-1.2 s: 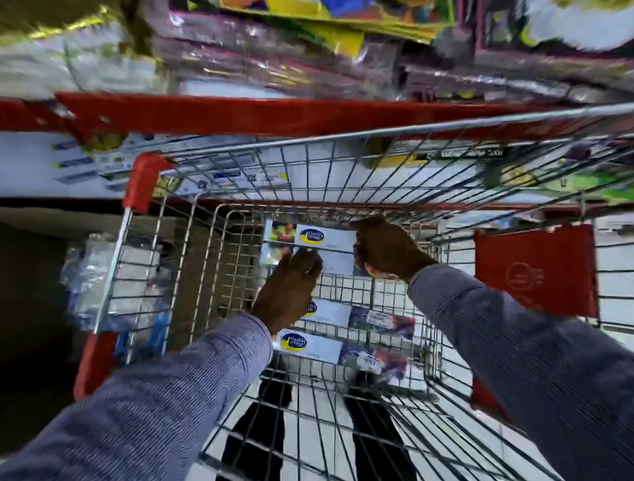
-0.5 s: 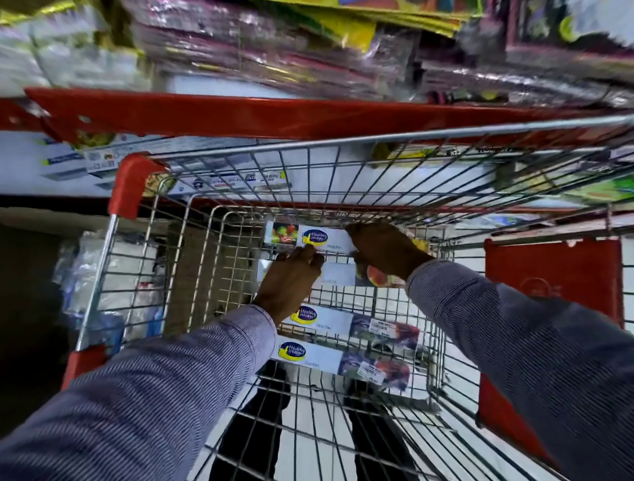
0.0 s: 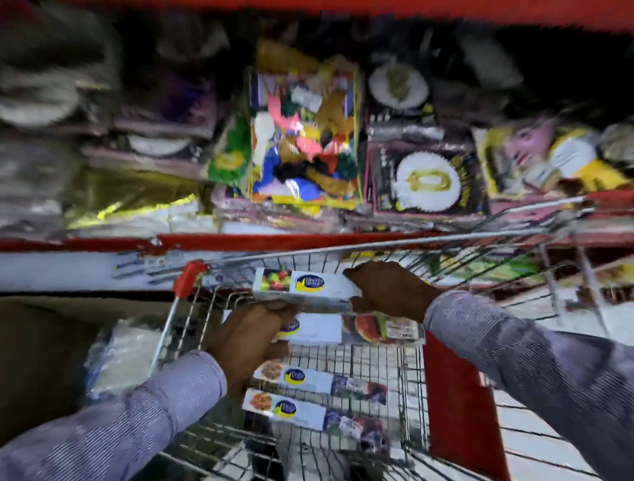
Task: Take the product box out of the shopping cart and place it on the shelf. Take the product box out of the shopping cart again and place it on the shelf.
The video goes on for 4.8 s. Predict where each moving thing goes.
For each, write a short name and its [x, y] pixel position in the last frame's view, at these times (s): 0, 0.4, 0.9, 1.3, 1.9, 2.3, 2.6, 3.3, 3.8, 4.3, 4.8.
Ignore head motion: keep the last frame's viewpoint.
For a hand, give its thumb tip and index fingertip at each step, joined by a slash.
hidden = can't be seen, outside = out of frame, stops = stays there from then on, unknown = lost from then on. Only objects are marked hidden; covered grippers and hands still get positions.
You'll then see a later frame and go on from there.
white wrap box with mixed fruit pictures: [337, 287] [363, 140] outside outside outside outside stops
white wrap box with mixed fruit pictures: [325, 328] [408, 219] hidden hidden outside outside outside outside stops
white wrap box with orange and purple pictures: [322, 382] [322, 382] [322, 382] [322, 382] [322, 382] [322, 382] [322, 382] [322, 382] [318, 375] [330, 352] [335, 317]
white wrap box with orange and purple pictures: [317, 418] [317, 418] [317, 418] [317, 418] [317, 418] [317, 418] [317, 418] [317, 418] [317, 418] [312, 412] [313, 392]
left hand: [283, 339]/[295, 304] [296, 255]/[325, 158] outside outside outside outside outside [300, 259]/[297, 221] [282, 367]/[286, 361] [294, 415]/[305, 396] [297, 401]/[309, 372]
right hand: [350, 297]/[347, 270] [412, 155]/[411, 113] outside outside outside outside outside [391, 252]/[386, 210] [327, 384]/[326, 355] [339, 367]/[337, 345] [346, 334]/[344, 304]

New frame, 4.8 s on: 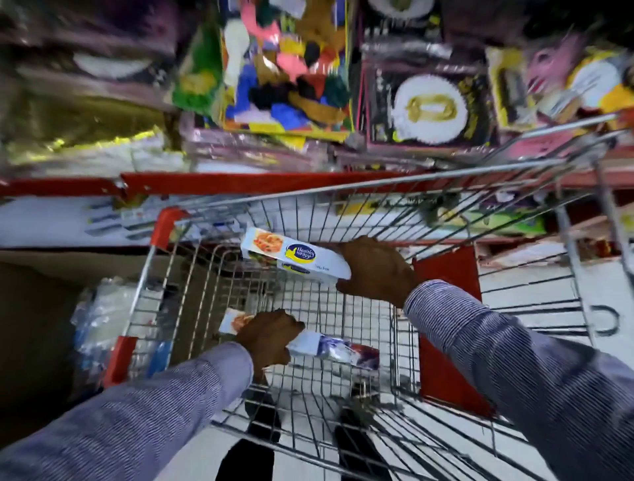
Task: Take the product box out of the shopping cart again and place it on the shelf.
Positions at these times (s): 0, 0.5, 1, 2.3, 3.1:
white wrap box with orange and purple pictures: [302, 341] [305, 97] hidden hidden hidden
left hand: [286, 350]/[299, 322] [278, 164]/[303, 36] unknown
right hand: [336, 281]/[334, 251] outside unknown

